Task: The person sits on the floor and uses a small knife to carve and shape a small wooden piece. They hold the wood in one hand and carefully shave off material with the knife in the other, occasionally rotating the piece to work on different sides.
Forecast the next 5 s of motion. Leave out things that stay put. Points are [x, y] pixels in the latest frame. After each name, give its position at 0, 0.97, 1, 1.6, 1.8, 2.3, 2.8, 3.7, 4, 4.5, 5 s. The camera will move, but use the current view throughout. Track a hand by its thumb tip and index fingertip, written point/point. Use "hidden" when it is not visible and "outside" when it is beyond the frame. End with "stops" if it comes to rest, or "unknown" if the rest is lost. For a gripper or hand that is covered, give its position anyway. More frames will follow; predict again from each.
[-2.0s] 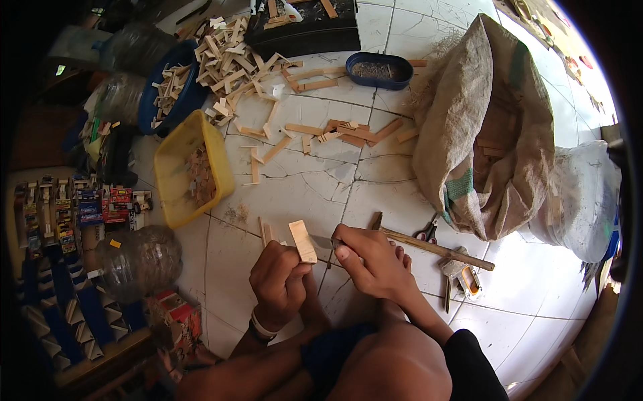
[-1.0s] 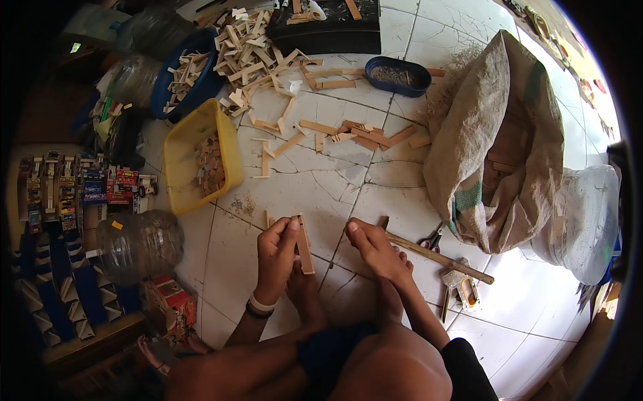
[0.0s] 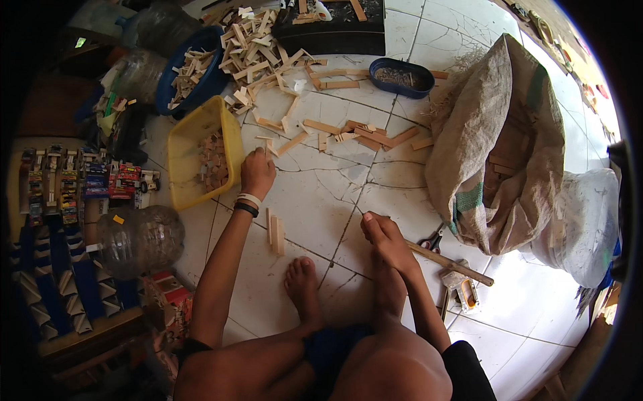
red utility knife: [364, 214] [382, 207] [384, 205] [389, 193] [374, 211] [390, 215] [393, 226] [348, 242] [408, 190] [362, 235] [340, 257]
U-shaped wooden piece: [268, 148] [308, 198] [312, 203] [301, 205] [305, 207] [339, 225] [326, 238] [327, 278] [299, 295] [307, 261] [307, 262]
left hand: [266, 156]/[262, 154] [300, 199]/[315, 199] [306, 206]/[320, 206] [295, 210]/[312, 212] [300, 211]/[316, 213] [339, 238]/[333, 224] [330, 226]/[335, 216] [331, 248]/[341, 242] [292, 278]/[309, 275] [311, 250]/[311, 244] [311, 254]/[313, 240]
right hand: [366, 216]/[368, 235] [358, 207]/[357, 205] [357, 205]/[357, 198] [380, 188]/[383, 183] [378, 218]/[379, 211] [361, 218]/[364, 205] [348, 224]/[361, 218] [339, 231]/[350, 230] [393, 184]/[398, 194] [343, 228]/[356, 235] [326, 255]/[335, 244]

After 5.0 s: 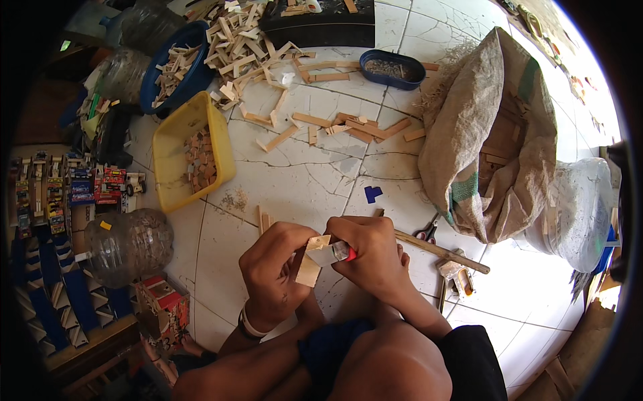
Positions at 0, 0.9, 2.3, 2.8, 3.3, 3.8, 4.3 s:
red utility knife: [340, 253] [340, 244] [340, 239] [362, 210] [364, 206] [365, 214] [338, 238]
U-shaped wooden piece: [312, 261] [315, 261] [317, 254] [286, 219] [311, 200] [310, 236] [317, 269]
left hand: [310, 251]/[312, 236] [307, 241]/[310, 228] [303, 235]/[303, 224] [257, 210]/[265, 204] [307, 225]/[303, 213] [301, 226]/[314, 228] [309, 234]/[325, 256]
right hand: [325, 252]/[333, 240] [339, 242]/[345, 238] [337, 243]/[340, 238] [329, 210]/[336, 226] [328, 205]/[339, 231] [343, 207]/[366, 224] [327, 226]/[333, 224]

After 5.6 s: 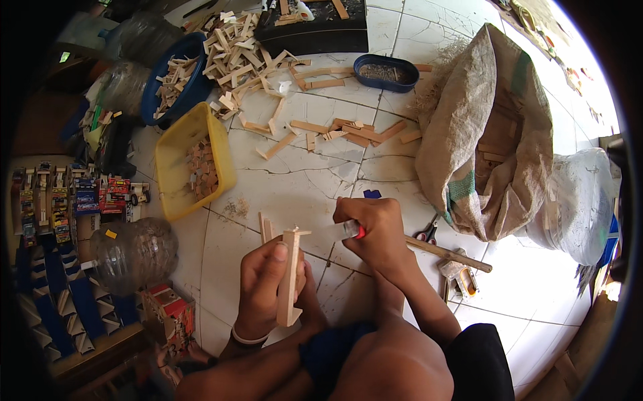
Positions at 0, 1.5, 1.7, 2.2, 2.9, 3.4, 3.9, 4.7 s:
red utility knife: [349, 231] [328, 250] [333, 221] [366, 198] [375, 204] [365, 199] [342, 211] [334, 215]
U-shaped wooden piece: [288, 277] [298, 245] [295, 260] [302, 253] hidden hidden hidden hidden
U-shaped wooden piece: [279, 145] [279, 145] [279, 145] [279, 145] [284, 142] [286, 169] [312, 192] [320, 243]
left hand: [275, 243]/[299, 269] [310, 258]/[304, 258] [304, 270]/[302, 263] [296, 229]/[302, 243] [284, 155]/[279, 138] [285, 165]/[292, 166] [307, 200]/[311, 185] [316, 222]/[325, 219]
right hand: [342, 228]/[341, 221] [319, 252]/[321, 245] [321, 225]/[329, 225] [347, 208]/[364, 215] [349, 206]/[373, 212] [342, 205]/[365, 216] [332, 209]/[344, 212] [332, 216]/[334, 209]

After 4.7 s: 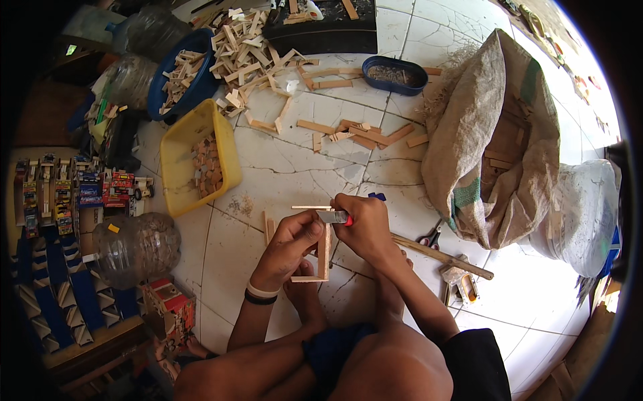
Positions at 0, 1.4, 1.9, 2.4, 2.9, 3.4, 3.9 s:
red utility knife: [339, 218] [379, 194] [330, 239] [331, 240] [364, 189] [329, 240] [325, 243]
U-shaped wooden piece: [323, 246] [302, 271] [306, 272] [315, 279] [303, 305] [312, 285] [317, 284]
left hand: [320, 224]/[329, 221] [296, 248]/[315, 251] [300, 246]/[321, 237] [312, 248]/[324, 247] [286, 281]/[307, 280] [298, 255]/[316, 249] [307, 258]/[318, 247]
right hand: [336, 218]/[339, 211] [359, 183]/[371, 201] [309, 217]/[335, 230] [314, 219]/[332, 230] [348, 180]/[355, 187] [315, 230]/[324, 225] [314, 234]/[324, 227]

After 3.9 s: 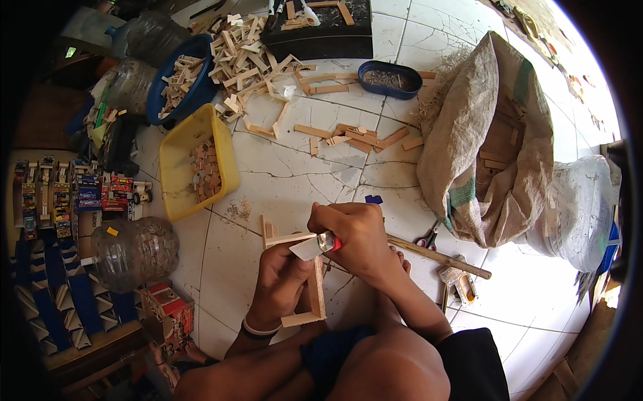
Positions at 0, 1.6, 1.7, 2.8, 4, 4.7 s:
red utility knife: [323, 244] [359, 219] [359, 220] [339, 238] [325, 237] [339, 236]
U-shaped wooden piece: [315, 280] [302, 252] [303, 254] [327, 252] [309, 243] [329, 247]
left hand: [306, 258]/[316, 248] [289, 270]/[296, 255] [292, 275]/[301, 261] [333, 251]/[333, 255] [316, 253]/[317, 251] [334, 248]/[335, 240]
right hand: [312, 235]/[321, 228] [317, 237]/[309, 224] [320, 237]/[310, 223] [325, 235]/[337, 223] [314, 215]/[324, 226] [333, 210]/[340, 218]

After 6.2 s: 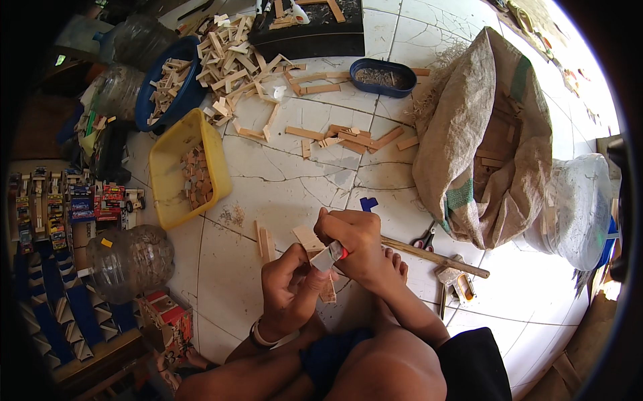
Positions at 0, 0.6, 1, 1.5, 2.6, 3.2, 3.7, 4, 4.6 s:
red utility knife: [333, 254] [329, 257] [320, 243] [338, 207] [316, 209] [315, 248] [324, 222] [343, 244] [347, 246]
U-shaped wooden piece: [320, 266] [319, 266] [313, 271] [282, 261] [288, 271] [290, 239] [282, 256] [289, 238] [149, 59]
left hand: [324, 269]/[324, 250] [326, 269]/[323, 253] [314, 263]/[317, 263] [268, 250]/[276, 248] [291, 279]/[298, 269] [296, 259]/[301, 256] [291, 268]/[298, 262] [269, 235]/[280, 226] [210, 221]/[219, 208]
right hand: [314, 227]/[329, 235] [313, 228]/[328, 237] [306, 234]/[317, 234] [327, 208]/[335, 211] [308, 207]/[316, 212] [311, 241]/[314, 235] [316, 228]/[328, 228] [326, 237]/[341, 236] [328, 242]/[344, 238]

